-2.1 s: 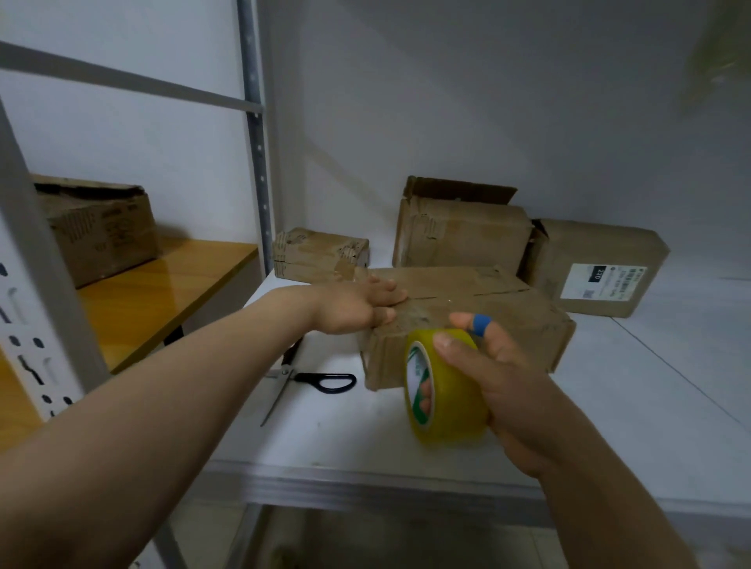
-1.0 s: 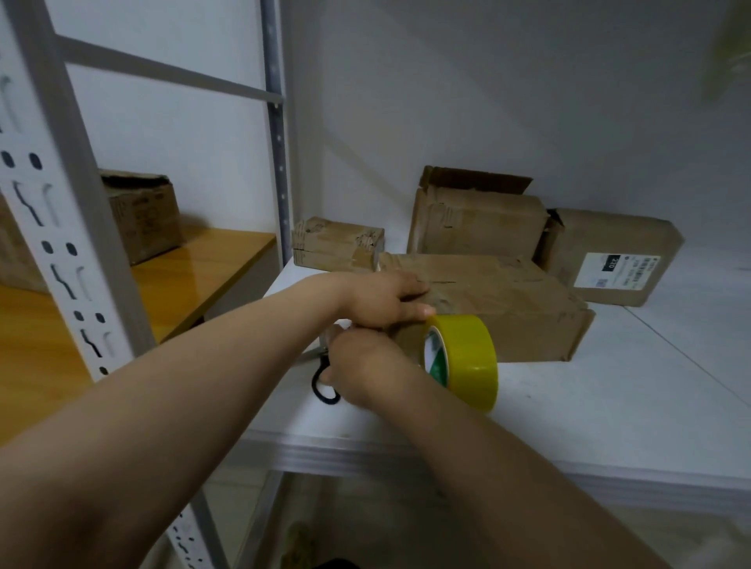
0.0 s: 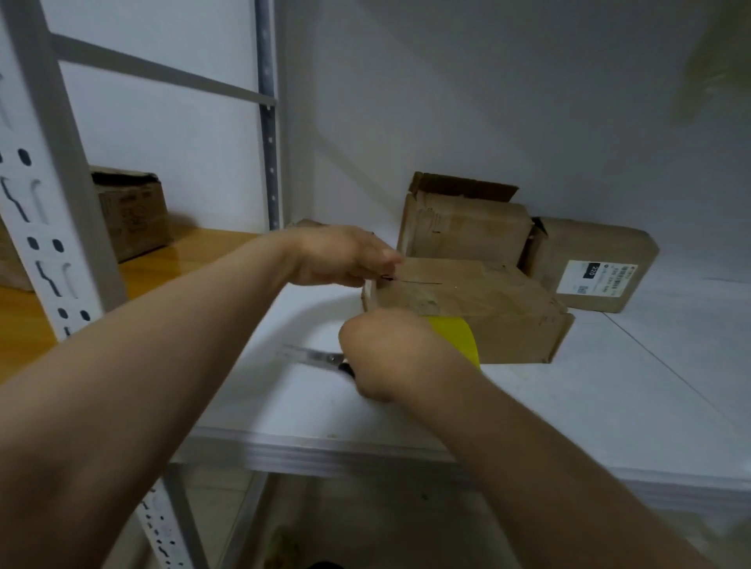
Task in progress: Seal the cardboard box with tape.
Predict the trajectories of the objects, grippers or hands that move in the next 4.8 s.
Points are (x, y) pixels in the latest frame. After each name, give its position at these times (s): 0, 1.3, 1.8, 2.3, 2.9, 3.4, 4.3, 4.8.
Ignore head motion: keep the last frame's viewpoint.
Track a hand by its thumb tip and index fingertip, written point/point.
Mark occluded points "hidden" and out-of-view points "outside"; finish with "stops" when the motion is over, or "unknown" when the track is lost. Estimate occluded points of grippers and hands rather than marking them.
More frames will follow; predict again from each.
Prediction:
yellow tape roll: (455, 340) (428, 340) (420, 361) (429, 379) (421, 381) (418, 380) (421, 383) (420, 386)
black-handled scissors: (338, 363) (414, 275) (410, 279) (469, 243) (505, 337) (499, 341) (476, 334) (477, 341)
left hand: (391, 258)/(400, 265) (439, 300)/(439, 308) (447, 324)/(443, 322) (435, 343)/(441, 359) (435, 340)/(445, 354) (435, 342)/(443, 353) (439, 342)/(445, 352) (442, 344)/(450, 354)
right hand: (362, 363)/(363, 360) (428, 288)/(414, 272) (424, 300)/(414, 280) (464, 270)/(455, 251) (525, 342)/(498, 358) (522, 356)/(499, 356) (488, 327)/(468, 350) (492, 350)/(469, 358)

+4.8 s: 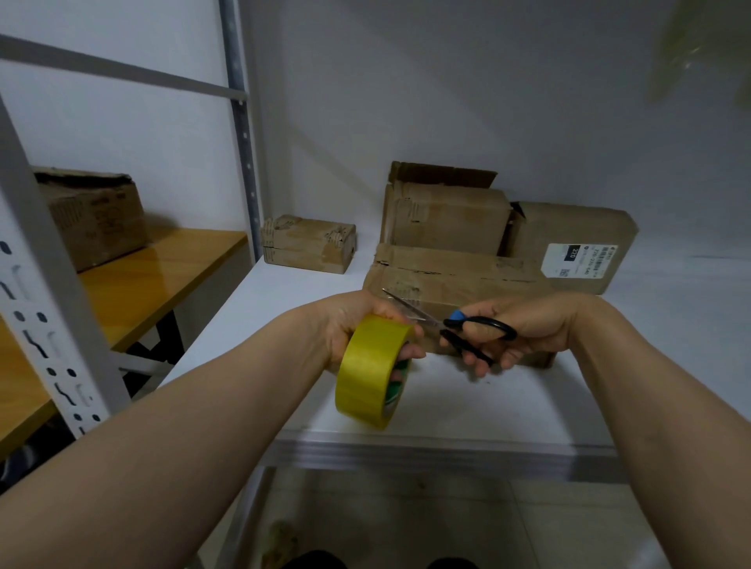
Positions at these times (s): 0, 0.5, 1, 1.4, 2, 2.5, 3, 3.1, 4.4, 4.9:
yellow tape roll: (372, 371) (357, 388) (358, 379) (326, 360) (324, 354) (353, 341) (431, 298) (450, 293) (435, 308) (459, 332)
black-handled scissors: (442, 326) (449, 354) (422, 379) (341, 349) stops
long flat cardboard box: (460, 298) (460, 298) (460, 298) (460, 298) (460, 298) (457, 293) (398, 282) stops
left hand: (413, 331)/(421, 341) (412, 350)/(421, 369) (409, 331)/(424, 347) (378, 312)/(391, 324) (370, 304)/(383, 319) (401, 286)/(413, 302) (438, 225)/(460, 250) (457, 227)/(480, 247) (430, 251)/(431, 251) (447, 226)/(434, 225)
right hand: (459, 334)/(443, 345) (464, 376)/(451, 366) (418, 410)/(408, 377) (410, 367)/(424, 363) (393, 304)/(411, 279) (467, 270)/(487, 278) (484, 218)/(446, 270) (445, 267)/(438, 270) (424, 270)/(436, 306) (460, 269)/(455, 316)

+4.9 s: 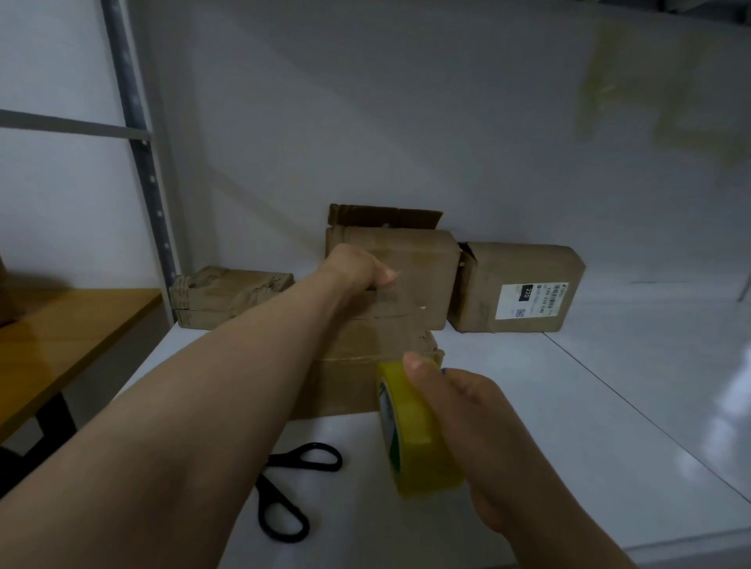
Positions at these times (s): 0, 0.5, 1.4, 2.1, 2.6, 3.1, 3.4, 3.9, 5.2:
yellow tape roll: (417, 427) (416, 423) (415, 417) (418, 357) (406, 225) (442, 329) (428, 378) (425, 385) (398, 320)
long flat cardboard box: (343, 358) (343, 358) (343, 358) (311, 344) (320, 339) (325, 333) (329, 329) (325, 337) (316, 392)
left hand: (394, 278)/(380, 277) (391, 292)/(374, 294) (419, 315)/(418, 316) (341, 347)/(359, 317) (374, 340)/(387, 251) (368, 316)/(374, 248) (372, 310)/(390, 249) (378, 292)/(394, 251) (370, 395)/(383, 316)
right hand: (411, 349)/(411, 398) (409, 345)/(404, 389) (418, 343)/(407, 376) (425, 332)/(395, 341) (412, 163)/(387, 197) (441, 251)/(429, 300) (436, 322)/(419, 359) (437, 326)/(426, 364) (404, 285)/(388, 305)

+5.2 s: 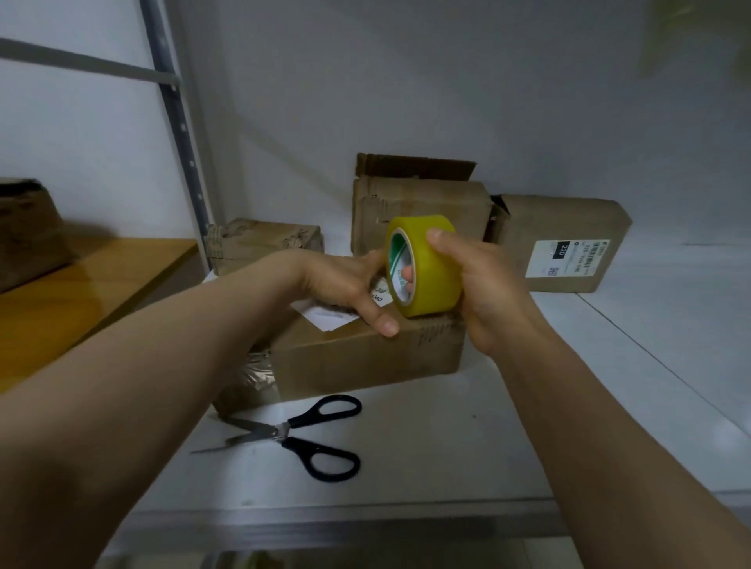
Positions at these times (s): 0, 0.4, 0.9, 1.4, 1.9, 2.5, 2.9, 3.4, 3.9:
yellow tape roll: (422, 265) (465, 334) (469, 403) (436, 198) (417, 244) (402, 305) (402, 340) (407, 318) (416, 162)
long flat cardboard box: (340, 333) (336, 339) (333, 331) (331, 272) (285, 285) (274, 300) (279, 299) (278, 299) (311, 323)
left hand: (393, 339)/(408, 266) (402, 343)/(412, 266) (407, 360)/(423, 283) (383, 257)/(403, 251) (357, 319)/(375, 224) (344, 340)/(357, 231) (354, 335)/(371, 261) (369, 294)/(370, 273) (373, 234)/(387, 235)
right hand: (430, 229)/(413, 251) (447, 270)/(449, 300) (465, 340)/(460, 353) (442, 141)/(423, 171) (426, 184)/(413, 220) (408, 264)/(402, 279) (405, 303)/(400, 315) (415, 301)/(395, 311) (442, 89)/(404, 146)

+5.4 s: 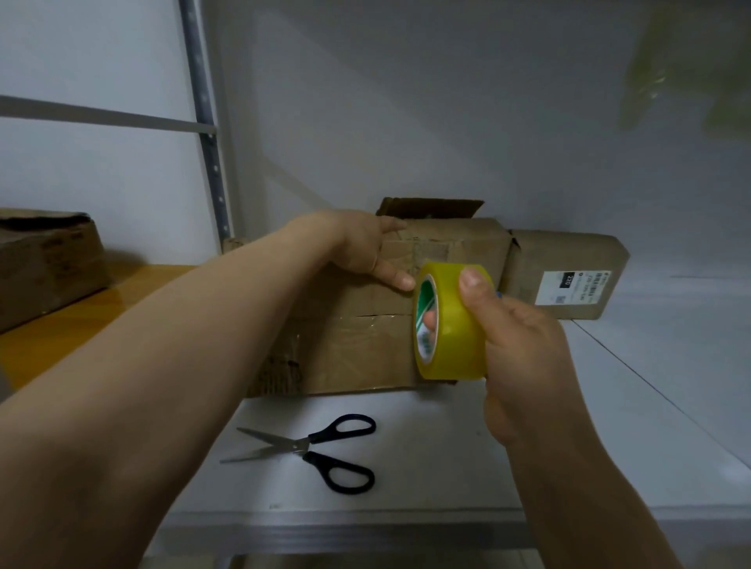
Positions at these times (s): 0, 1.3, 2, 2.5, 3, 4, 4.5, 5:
yellow tape roll: (451, 321) (396, 379) (390, 371) (391, 368) (390, 366) (389, 367) (389, 368) (373, 369)
black-handled scissors: (302, 447) (302, 447) (315, 455) (493, 362) (472, 328) (451, 318) (452, 315) (435, 313)
long flat cardboard box: (358, 317) (324, 290) stops
left hand: (416, 285)/(400, 220) (381, 310)/(409, 282) (399, 325)/(394, 344) (414, 328)/(417, 333) (412, 324)/(413, 328) (415, 326)/(415, 329) (416, 327)/(416, 331) (409, 331)/(405, 341)
right hand: (468, 273)/(442, 300) (394, 334)/(392, 368) (332, 447)/(327, 412) (507, 410)/(488, 366) (494, 348)/(475, 336) (473, 339)/(461, 326) (473, 335)/(465, 324) (451, 327)/(445, 322)

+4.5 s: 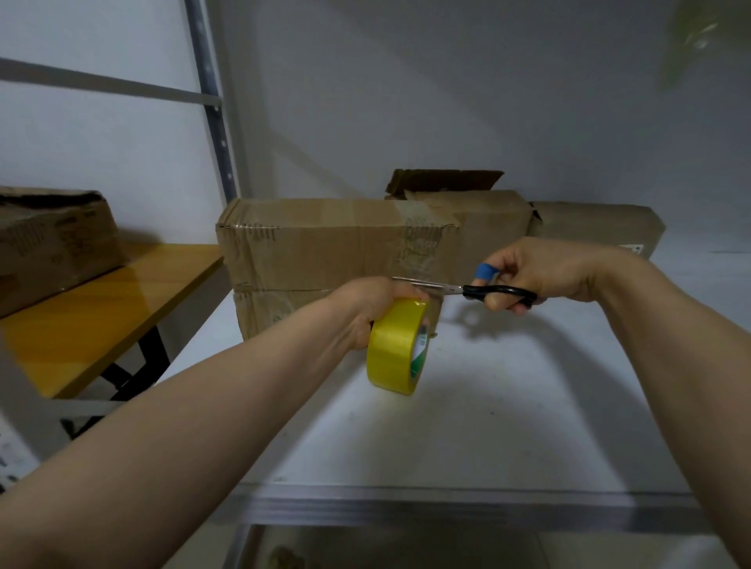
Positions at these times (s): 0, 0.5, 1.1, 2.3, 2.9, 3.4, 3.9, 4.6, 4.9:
yellow tape roll: (398, 345) (381, 346) (357, 356) (348, 368) (335, 374) (293, 364) (247, 330) (379, 284) (365, 223)
black-handled scissors: (465, 290) (446, 287) (453, 352) (422, 359) (422, 359) (422, 359) (422, 359) (422, 359) hidden
long flat cardboard box: (334, 264) (334, 264) (334, 264) (331, 263) (319, 265) (372, 316) (361, 352) (381, 365) (381, 365)
left hand: (426, 304)/(426, 307) (419, 308)/(415, 318) (399, 317)/(395, 329) (392, 320)/(394, 325) (378, 321)/(387, 333) (345, 291)/(359, 310) (288, 239)/(299, 264) (371, 226)/(379, 228) (364, 168)/(371, 172)
right hand: (487, 311)/(479, 300) (463, 302)/(457, 297) (482, 397)/(452, 343) (396, 269)/(434, 209) (392, 266)/(423, 195) (431, 270)/(452, 292) (458, 364)/(437, 361) (459, 227)/(453, 254) (338, 258)/(358, 227)

